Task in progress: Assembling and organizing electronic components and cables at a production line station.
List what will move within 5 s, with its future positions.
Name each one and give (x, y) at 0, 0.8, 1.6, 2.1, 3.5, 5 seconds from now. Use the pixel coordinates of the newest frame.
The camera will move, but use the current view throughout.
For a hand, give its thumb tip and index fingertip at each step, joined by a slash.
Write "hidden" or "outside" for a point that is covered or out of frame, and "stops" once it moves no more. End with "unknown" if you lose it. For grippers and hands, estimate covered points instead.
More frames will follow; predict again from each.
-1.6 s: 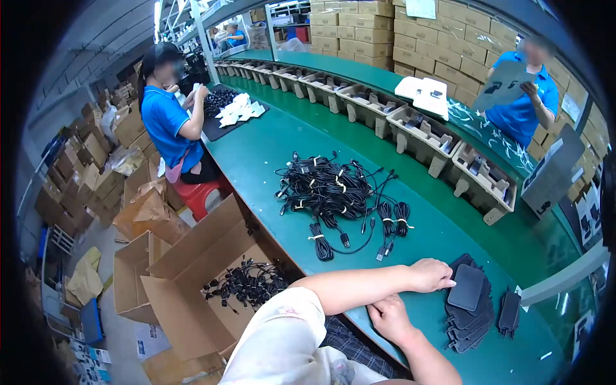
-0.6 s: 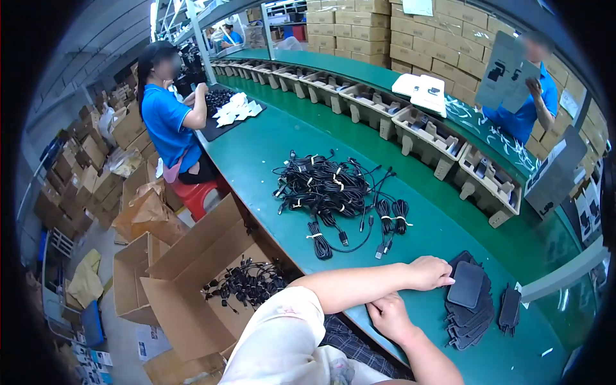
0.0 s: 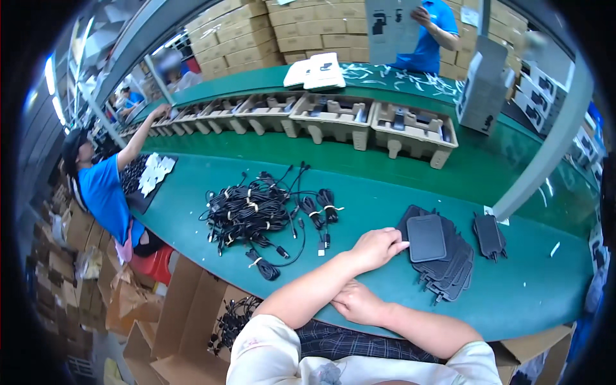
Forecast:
black rectangular panel: (426, 238) (426, 238) (410, 236) (413, 197) (448, 120) (448, 120)
coiled black USB cable: (328, 205) (328, 205) (328, 205) (328, 205) (295, 195) (367, 202)
left hand: (406, 245)/(395, 246) (388, 250)/(379, 249) (392, 239)/(388, 225) (388, 223)/(386, 222) (397, 227)/(400, 225) (388, 216)/(393, 224)
right hand: (333, 300)/(326, 296) (306, 308)/(300, 299) (417, 242)/(432, 218) (435, 176)/(433, 174) (324, 206)/(331, 188) (405, 230)/(393, 209)

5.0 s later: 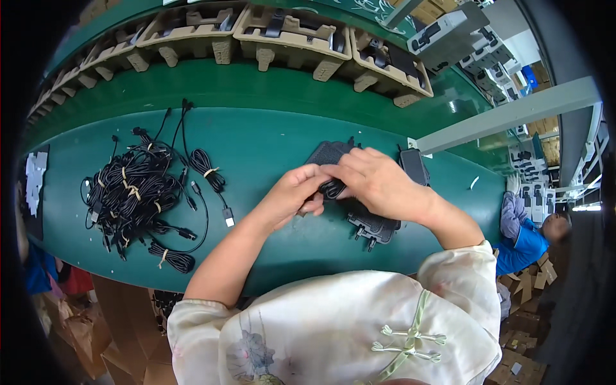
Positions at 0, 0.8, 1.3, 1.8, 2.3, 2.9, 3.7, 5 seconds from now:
black rectangular panel: (326, 158) (326, 158) (326, 158) (326, 158) (326, 158) (330, 156) (298, 127) (361, 41)
coiled black USB cable: (332, 188) (384, 46) (384, 51) (382, 52) (388, 57) (395, 63) hidden hidden
left hand: (324, 170)/(329, 178) (308, 158)/(309, 148) (308, 160)/(309, 149) (309, 159)/(312, 151) (310, 164)/(316, 158) (328, 191)/(326, 154) (297, 142)/(300, 135) (323, 160)/(326, 152)
right hand: (349, 189)/(334, 165) (394, 43)/(389, 39) (387, 43)/(385, 41) (375, 48)/(382, 50) (378, 52)/(384, 48) (388, 58)/(391, 54) (382, 79)/(385, 69) (336, 39)/(337, 35)

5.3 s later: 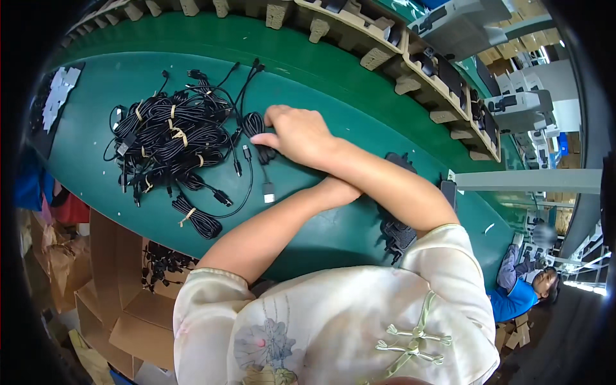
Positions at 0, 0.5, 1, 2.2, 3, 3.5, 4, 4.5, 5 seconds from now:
black rectangular panel: (398, 166) (398, 166) (398, 166) (398, 166) (398, 166) (398, 166) (398, 166) (398, 166) (401, 185)
coiled black USB cable: (258, 136) (254, 125) (395, 116) (387, 165) (443, 67) (440, 68) (444, 76) hidden hidden
left hand: (376, 177)/(380, 171) (379, 184)/(382, 179) (377, 166)/(381, 150) (376, 156)/(373, 159) (371, 157)/(365, 153) stops
right hand: (260, 137)/(277, 125) (263, 137)/(273, 119) (403, 135)/(407, 110) (387, 170)/(386, 153) (441, 61)/(451, 65) (434, 66)/(441, 73) (443, 76)/(444, 76) (429, 121)/(423, 100) (398, 190)/(385, 160)

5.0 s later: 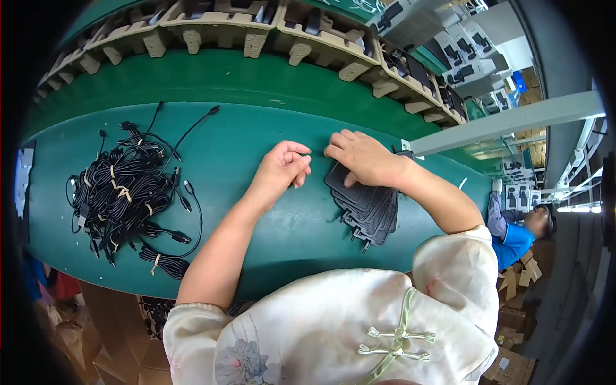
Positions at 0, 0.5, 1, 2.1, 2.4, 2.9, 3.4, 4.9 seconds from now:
black rectangular panel: (346, 176) (345, 173) (364, 29) hidden hidden hidden hidden hidden
coiled black USB cable: hidden hidden hidden (177, 188) (285, 90) (335, 117) (321, 132) (366, 26)
left hand: (308, 157)/(308, 152) (305, 156)/(306, 152) (305, 159)/(306, 154) (314, 151)/(315, 147) (319, 148)/(319, 148) (298, 129)/(309, 133) (304, 145)/(308, 143) (297, 151)/(301, 150)
right hand: (352, 179)/(330, 153) (344, 165)/(338, 150) (376, 24)/(382, 30) (188, 186)/(176, 171) (286, 109)/(275, 98) (344, 126)/(332, 123) (325, 140)/(323, 120) (367, 29)/(370, 24)

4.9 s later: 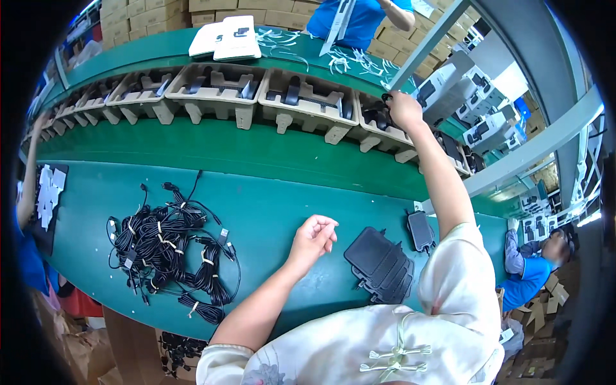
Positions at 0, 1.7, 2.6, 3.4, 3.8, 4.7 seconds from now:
black rectangular panel: (368, 250) (368, 250) (368, 252) (362, 93) (365, 100) hidden
coiled black USB cable: (387, 99) (378, 108) hidden hidden hidden hidden
right hand: (388, 103)/(390, 97) (371, 109)/(378, 105) (373, 254)/(354, 228) (373, 89)/(377, 94) (373, 95)/(378, 104) (231, 261)/(215, 250)

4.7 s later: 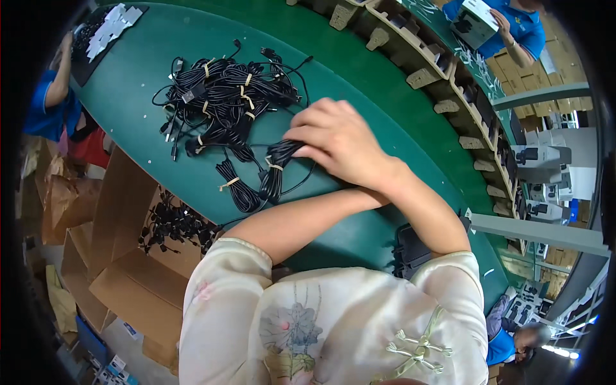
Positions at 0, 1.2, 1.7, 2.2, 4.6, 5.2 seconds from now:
coiled black USB cable: (283, 154) (402, 199) (449, 209) (445, 220) (485, 107) (479, 105)
left hand: (412, 185)/(410, 185) (418, 175)/(417, 147) (409, 168)/(402, 131) (397, 157)/(412, 168) (389, 177)/(395, 176) (385, 176)/(391, 174)
right hand: (304, 155)/(294, 134) (428, 205)/(421, 198) (458, 220)/(453, 207) (452, 228)/(450, 220) (484, 98)/(482, 105) (474, 93)/(478, 96)

